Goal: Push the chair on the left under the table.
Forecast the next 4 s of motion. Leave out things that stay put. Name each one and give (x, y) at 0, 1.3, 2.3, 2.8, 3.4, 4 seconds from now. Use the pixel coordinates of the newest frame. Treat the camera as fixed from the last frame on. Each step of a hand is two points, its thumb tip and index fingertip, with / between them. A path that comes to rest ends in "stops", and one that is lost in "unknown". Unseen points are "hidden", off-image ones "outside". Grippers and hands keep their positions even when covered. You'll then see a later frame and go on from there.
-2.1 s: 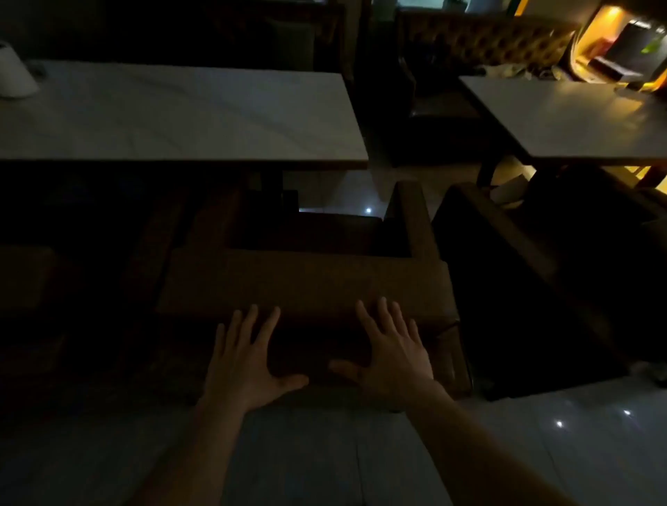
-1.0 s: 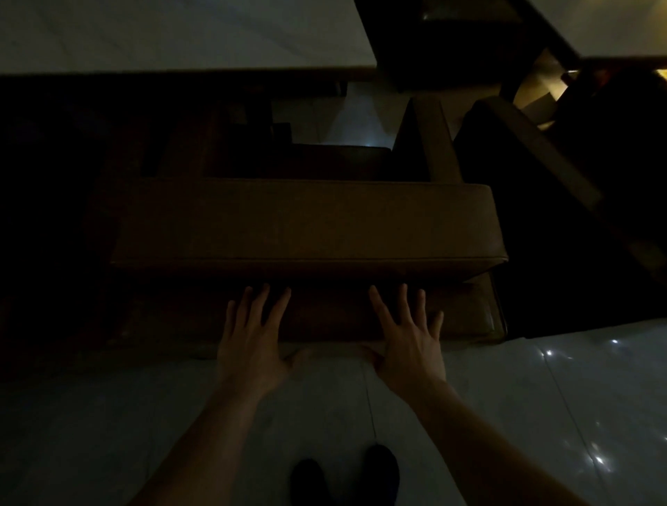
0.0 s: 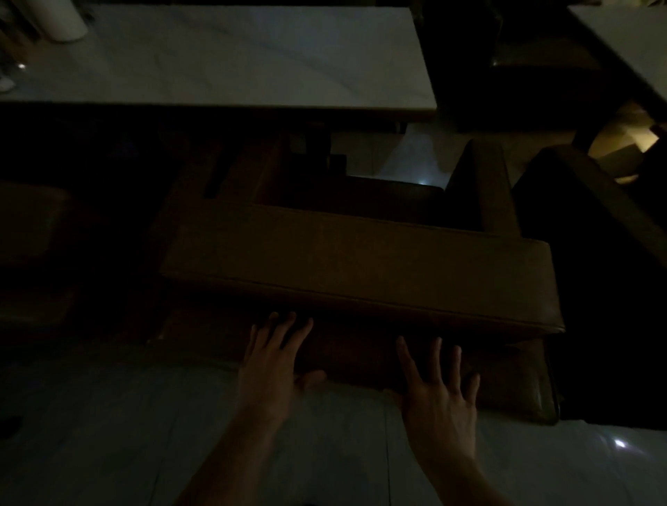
brown leather armchair: (363, 268) (399, 268) (344, 245) stops
left hand: (323, 369)/(308, 320) (366, 373)/(350, 321) (574, 432)/(530, 325) outside outside outside
right hand: (389, 384)/(407, 334) (438, 381)/(451, 333) (638, 446)/outside outside outside outside

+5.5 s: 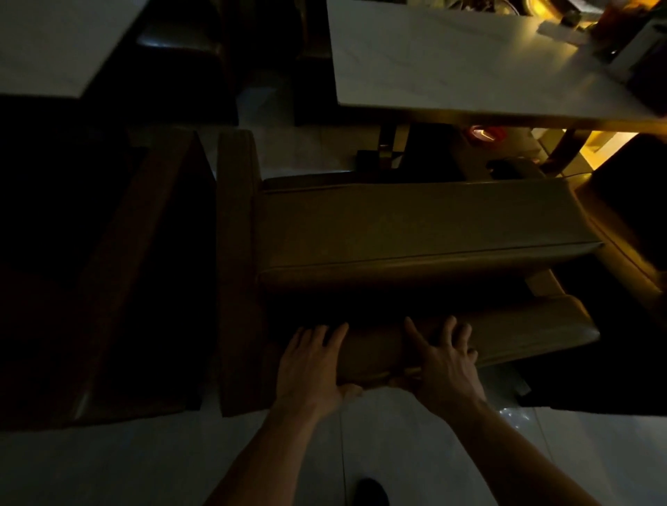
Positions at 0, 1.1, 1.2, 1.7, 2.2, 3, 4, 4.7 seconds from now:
brown leather armchair: (417, 238) (292, 238) stops
brown leather armchair: (625, 245) (625, 245) (625, 245) (625, 245) (625, 245) (647, 264) outside (657, 226)
left hand: (364, 380)/(345, 314) outside outside outside outside outside outside outside
right hand: (387, 378)/(411, 313) outside outside outside outside outside outside outside

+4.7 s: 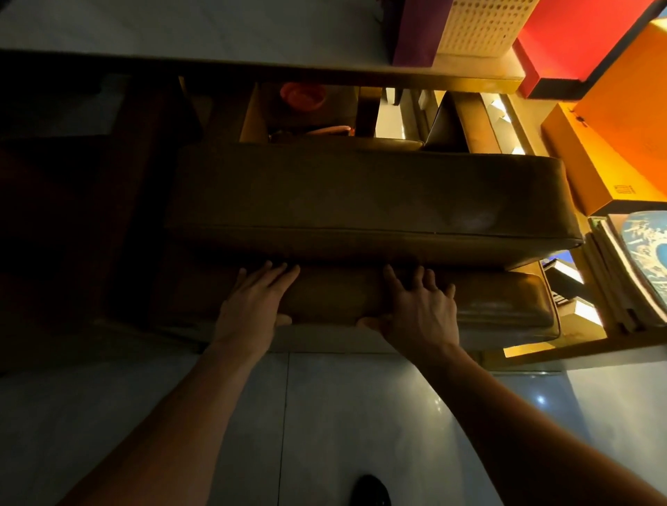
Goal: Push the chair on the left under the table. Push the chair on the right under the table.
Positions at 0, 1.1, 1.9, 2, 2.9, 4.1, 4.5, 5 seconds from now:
brown leather armchair: (68, 203) (68, 203) (68, 203) (68, 203) (68, 203) outside outside outside
brown leather armchair: (373, 201) (374, 206) (379, 215) stops
left hand: (291, 314)/(296, 260) (299, 327)/(302, 275) (309, 332)/(280, 268) (286, 332)/(254, 263) outside outside outside outside
right hand: (357, 318)/(390, 261) (367, 328)/(396, 269) (376, 330)/(397, 279) (362, 332)/(387, 277) outside outside outside outside

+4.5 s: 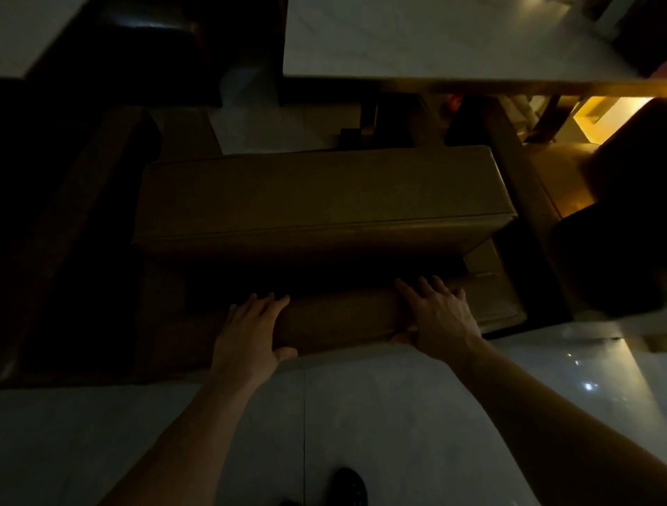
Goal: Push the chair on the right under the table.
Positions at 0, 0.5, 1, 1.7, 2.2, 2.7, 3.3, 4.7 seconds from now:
brown leather armchair: (328, 209) (331, 236) (330, 216) (327, 182) (329, 191) (329, 185) outside outside
left hand: (299, 344)/(286, 289) (268, 377)/(266, 316) (275, 349)/(271, 292) (277, 313)/(272, 262) (278, 316)/(273, 263) (280, 316)/(274, 263) (255, 318)/(235, 253) outside
right hand: (390, 337)/(399, 273) (366, 388)/(386, 314) (370, 358)/(382, 288) (367, 320)/(381, 259) (369, 323)/(378, 260) (369, 321)/(382, 259) (355, 327)/(373, 273) outside

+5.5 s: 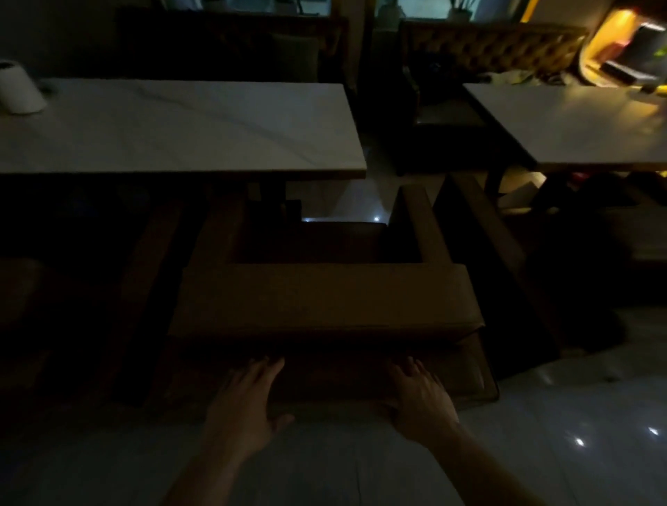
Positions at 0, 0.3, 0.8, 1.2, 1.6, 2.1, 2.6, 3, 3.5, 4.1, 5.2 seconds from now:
brown leather armchair: (325, 303) (325, 303) (320, 300) (319, 291) (330, 262) (330, 258) (329, 265) (330, 270) (344, 268) (363, 274) (359, 274)
left hand: (298, 409)/(283, 350) (300, 402)/(293, 351) (294, 393)/(285, 351) (291, 392)/(283, 351) (306, 365)/(294, 327) (309, 358)/(296, 321) (315, 374)/(299, 337) (312, 375)/(300, 337) (310, 366)/(298, 328) (307, 368)/(297, 327) (268, 382)/(258, 341)
right hand: (378, 404)/(385, 352) (371, 403)/(382, 346) (375, 390)/(382, 346) (374, 389)/(379, 345) (383, 366)/(387, 324) (383, 356)/(388, 316) (390, 369)/(394, 329) (389, 370)/(392, 328) (385, 366)/(388, 324) (381, 363)/(385, 321) (306, 370)/(318, 328)

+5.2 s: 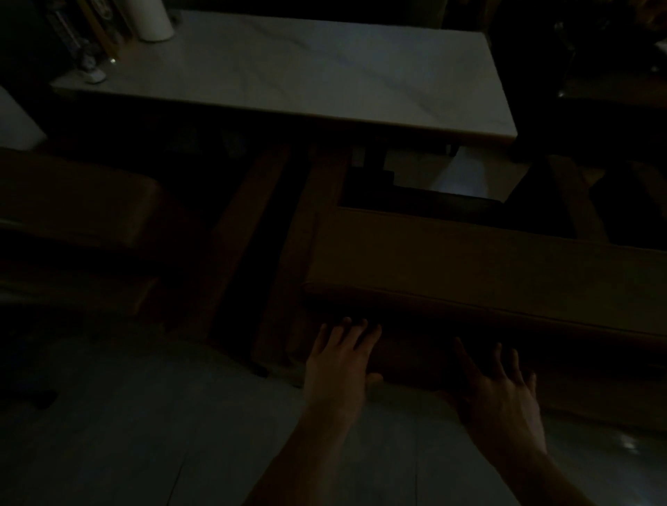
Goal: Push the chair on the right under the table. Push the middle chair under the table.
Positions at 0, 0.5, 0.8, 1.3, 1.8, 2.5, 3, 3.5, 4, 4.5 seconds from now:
brown leather armchair: (495, 271) (479, 275) (483, 271) (480, 276) (485, 277) (488, 280) (433, 271) stops
left hand: (381, 382)/(377, 329) (368, 371)/(369, 321) (369, 372)/(369, 324) (361, 374)/(363, 326) (364, 375)/(367, 325) (368, 369)/(370, 316) (514, 426)/(485, 346) outside outside outside
right hand: (438, 384)/(460, 333) (431, 376)/(451, 325) (431, 382)/(454, 331) (424, 383)/(445, 333) (423, 385)/(447, 331) (431, 392)/(451, 332) (562, 451)/(584, 374) outside outside outside

